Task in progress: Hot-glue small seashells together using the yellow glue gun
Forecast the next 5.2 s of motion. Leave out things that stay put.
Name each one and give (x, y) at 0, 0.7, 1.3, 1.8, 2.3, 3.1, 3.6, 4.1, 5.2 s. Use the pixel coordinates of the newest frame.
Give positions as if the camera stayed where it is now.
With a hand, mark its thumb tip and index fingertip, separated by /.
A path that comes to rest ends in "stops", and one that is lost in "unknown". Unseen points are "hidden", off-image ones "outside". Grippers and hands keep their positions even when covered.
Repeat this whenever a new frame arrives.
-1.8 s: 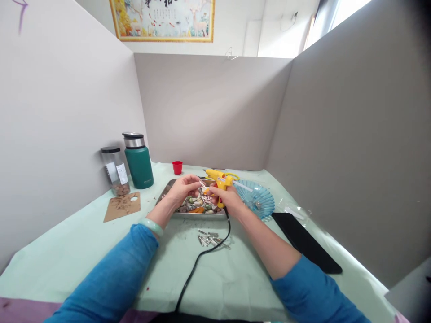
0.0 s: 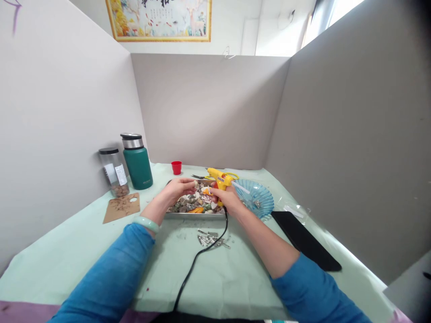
yellow hot glue gun: (223, 179) (225, 178) (221, 179) (220, 179) (218, 180) (214, 182) (223, 178) stops
pale green seashell ornament: (196, 183) (206, 189) (207, 190) (207, 190) (207, 190) (206, 192) (202, 187) (206, 189) (207, 188)
left hand: (198, 185)/(197, 184) (205, 190)/(204, 187) (207, 192)/(204, 188) (209, 192)/(204, 190) (209, 192)/(203, 190) (211, 194)/(203, 192) (206, 188)/(201, 185) (209, 190)/(207, 187) (211, 187)/(210, 188)

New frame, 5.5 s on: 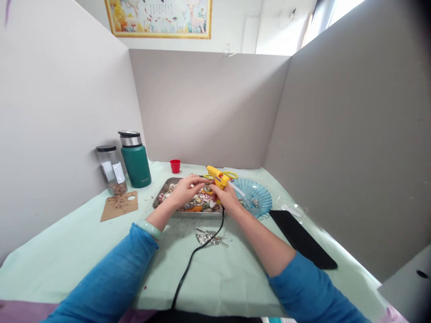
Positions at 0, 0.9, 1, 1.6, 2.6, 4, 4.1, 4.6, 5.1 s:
pale green seashell ornament: (206, 183) (203, 184) (202, 183) (200, 182) (199, 182) (202, 183) (202, 183) (193, 181) (193, 182)
left hand: (206, 185)/(209, 184) (204, 187)/(202, 185) (203, 187)/(200, 184) (201, 187)/(199, 185) (200, 188)/(197, 183) (198, 190)/(203, 187) (198, 190)/(203, 187) (191, 182)/(194, 181) (193, 182)/(194, 180)

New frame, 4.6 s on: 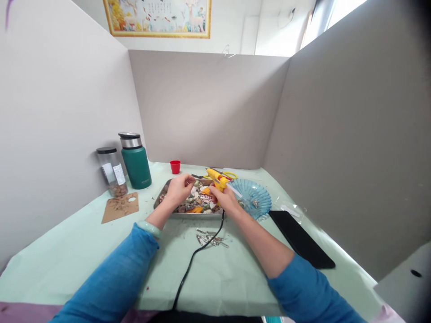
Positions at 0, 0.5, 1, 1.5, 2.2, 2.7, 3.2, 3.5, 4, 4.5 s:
pale green seashell ornament: (193, 182) (193, 183) (200, 187) (204, 183) (206, 188) (205, 189) (202, 190) (196, 181) (204, 190) (206, 191)
left hand: (192, 183)/(195, 182) (193, 184)/(194, 181) (200, 189)/(198, 186) (201, 190)/(205, 186) (205, 190)/(202, 194) (207, 191)/(202, 191) (204, 190)/(201, 189) (200, 185)/(197, 182) (205, 191)/(201, 188) (205, 190)/(205, 190)

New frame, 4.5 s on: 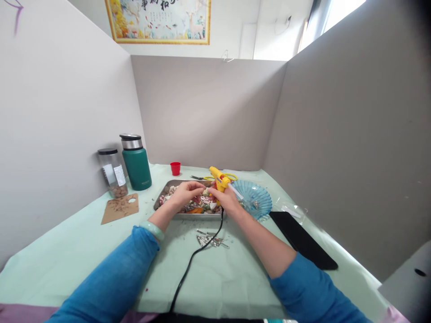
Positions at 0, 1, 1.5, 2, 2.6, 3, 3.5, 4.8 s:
pale green seashell ornament: (206, 191) (204, 194) (205, 194) (203, 191) (196, 183) (199, 185) (199, 185) (203, 183)
left hand: (205, 190)/(205, 190) (205, 191)/(205, 189) (209, 197)/(209, 192) (208, 188)/(202, 195) (196, 178)/(199, 181) (198, 181)/(203, 180) (199, 187)/(204, 181) (204, 183)/(207, 179)

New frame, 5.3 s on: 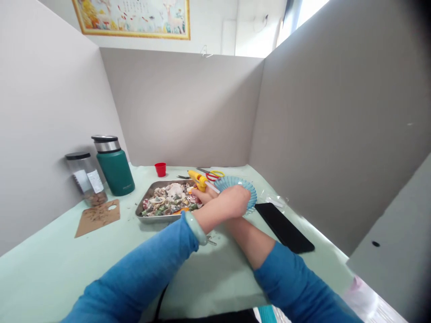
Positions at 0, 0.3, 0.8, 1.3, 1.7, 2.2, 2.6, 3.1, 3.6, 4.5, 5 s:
pale green seashell ornament: (208, 189) (219, 193) (240, 200) stops

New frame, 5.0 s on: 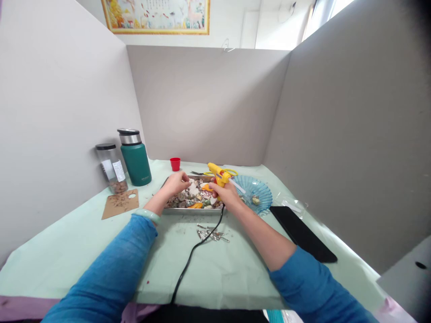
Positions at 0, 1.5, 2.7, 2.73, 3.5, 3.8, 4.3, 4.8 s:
left hand: (190, 185)/(189, 183) (207, 189)/(207, 187) (204, 201)/(205, 202) (203, 198)/(205, 200) (211, 185)/(208, 187) (210, 185)/(209, 184) (208, 181)/(208, 183) (210, 185)/(206, 184)

